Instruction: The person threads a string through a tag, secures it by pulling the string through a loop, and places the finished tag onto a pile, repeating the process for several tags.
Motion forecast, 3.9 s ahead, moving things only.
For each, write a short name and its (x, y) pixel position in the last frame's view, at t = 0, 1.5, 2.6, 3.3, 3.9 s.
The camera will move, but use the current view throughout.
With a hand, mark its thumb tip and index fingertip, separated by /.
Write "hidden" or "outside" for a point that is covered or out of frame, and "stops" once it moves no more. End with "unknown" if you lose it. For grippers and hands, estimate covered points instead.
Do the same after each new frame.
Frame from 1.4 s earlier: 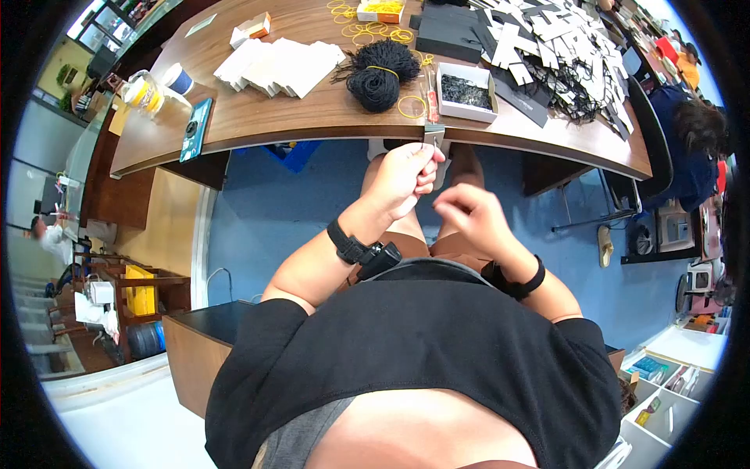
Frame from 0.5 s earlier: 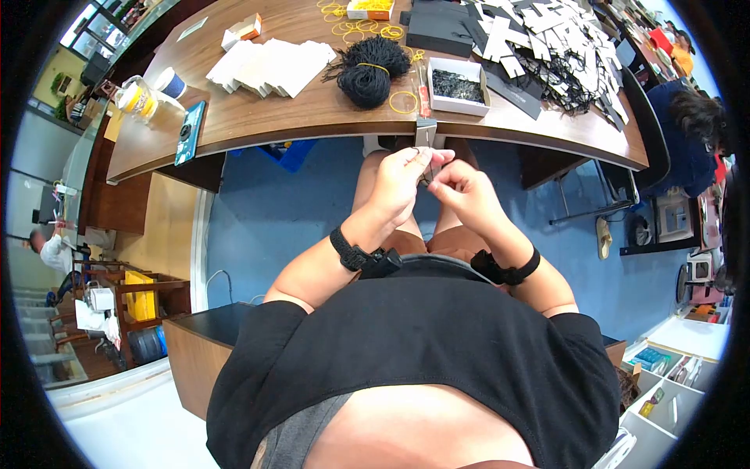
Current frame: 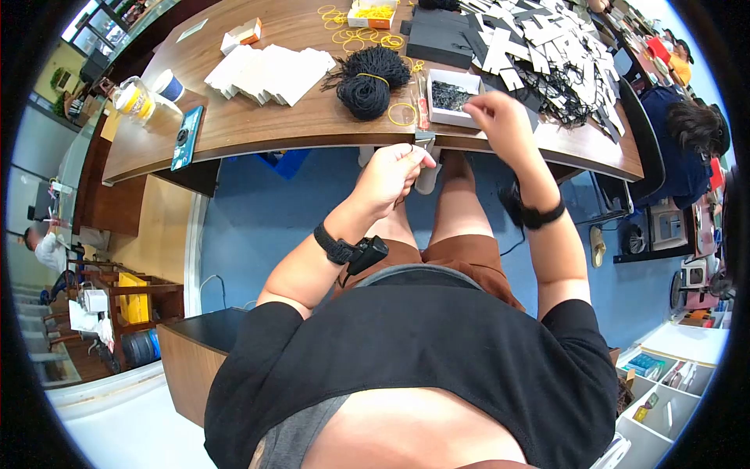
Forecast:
small black safety pin: hidden (482, 87) (471, 100) (433, 149) (432, 153)
right hand: (468, 109)/(470, 105) (469, 83)/(470, 79) (473, 70)/(469, 74) (449, 135)/(446, 130) (447, 142)/(445, 140)

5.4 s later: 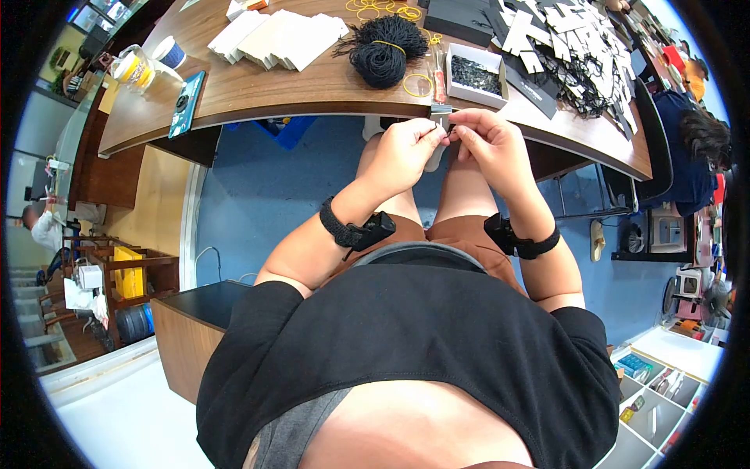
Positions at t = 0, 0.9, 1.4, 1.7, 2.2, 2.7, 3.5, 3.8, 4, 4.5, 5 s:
black string loop: (432, 130) (434, 126) (438, 129) (439, 133) (440, 141) (444, 144) (430, 153) (436, 164) (436, 158) (417, 170) (448, 171)
small black safety pin: (451, 129) (449, 132) (448, 135) (449, 128) (451, 139) hidden hidden hidden (457, 159) (435, 163) hidden
left hand: (441, 133)/(445, 143) (438, 130)/(439, 133) (441, 133)/(440, 137) (444, 138)/(445, 143) (444, 149)/(445, 163) (447, 152)/(445, 159) (415, 150)/(458, 124) (428, 158)/(461, 129) (427, 146)/(452, 127) (412, 148)/(420, 136) (394, 144)/(409, 121)
right hand: (458, 130)/(452, 126) (454, 137)/(453, 138) (452, 138)/(455, 134) (455, 135)/(457, 134) (457, 136)/(453, 135) (453, 141)/(452, 141) (463, 151)/(462, 156) (461, 159)/(459, 164) (467, 150)/(464, 155) (444, 162)/(442, 165) (463, 165)/(465, 160)

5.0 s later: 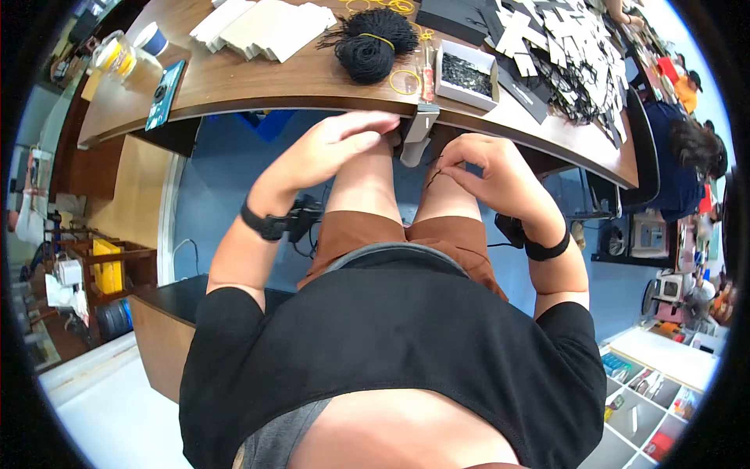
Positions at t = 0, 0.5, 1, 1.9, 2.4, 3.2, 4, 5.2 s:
black string loop: (434, 177) (443, 139) (443, 129) (441, 115) (442, 115) (420, 145) (428, 108) (433, 114)
small black safety pin: hidden hidden hidden (454, 106) (452, 104) hidden (435, 104) (438, 111)
left hand: (377, 146)/(395, 121) (441, 134)/(447, 136) (431, 124)/(439, 130) (429, 120)/(432, 120) (435, 124)/(439, 122) (439, 116)/(446, 116) (430, 115)/(429, 115) (430, 120)/(434, 115)
right hand: (450, 171)/(452, 166) (449, 146)/(452, 141) (463, 137)/(458, 128) (468, 113)/(457, 102) (453, 108)/(439, 99) (447, 113)/(437, 105) (475, 68)/(474, 65) (463, 110)/(471, 108)

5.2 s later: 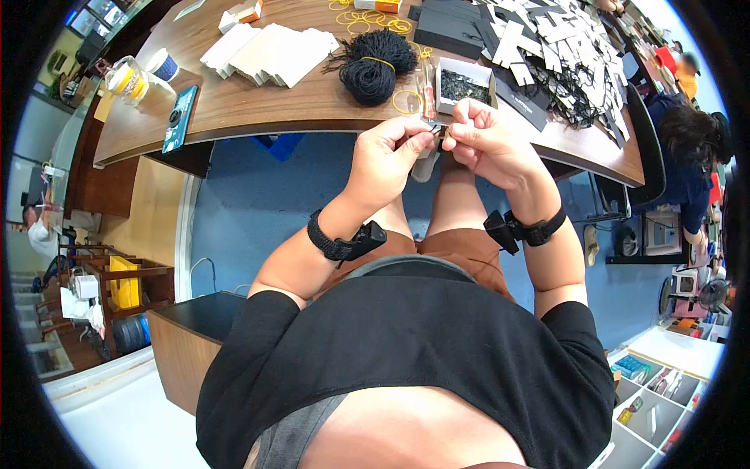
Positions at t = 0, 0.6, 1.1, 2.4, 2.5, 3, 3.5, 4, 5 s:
black string loop: (431, 132) (431, 134) (427, 146) (432, 157) (434, 153) (410, 193) (435, 159) (430, 175) (436, 161)
small black safety pin: (445, 132) (443, 134) (432, 144) (439, 151) (439, 152) hidden hidden hidden hidden
left hand: (429, 138)/(433, 133) (427, 138)/(432, 134) (423, 144)/(431, 145) (430, 162)/(434, 166) (427, 155)/(431, 159) (422, 146)/(430, 155) (436, 172)/(439, 166) (434, 181)/(437, 176) (437, 162)/(436, 162)
right hand: (458, 127)/(466, 125) (454, 129)/(461, 127) (434, 146)/(434, 135) (446, 161)/(442, 152) (451, 157)/(448, 150) (461, 184)/(450, 166) (445, 168)/(444, 160) (448, 174)/(446, 181) (442, 164)/(445, 162)

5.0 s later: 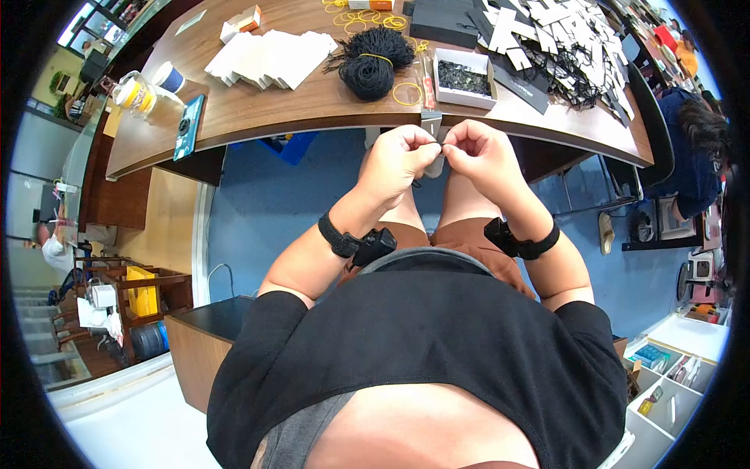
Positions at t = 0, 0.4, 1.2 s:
black string loop: (437, 147) (423, 187) (454, 139)
small black safety pin: hidden (444, 142) (462, 136)
right hand: (442, 150)/(446, 148) (450, 145)/(447, 136) (468, 140)/(472, 137)

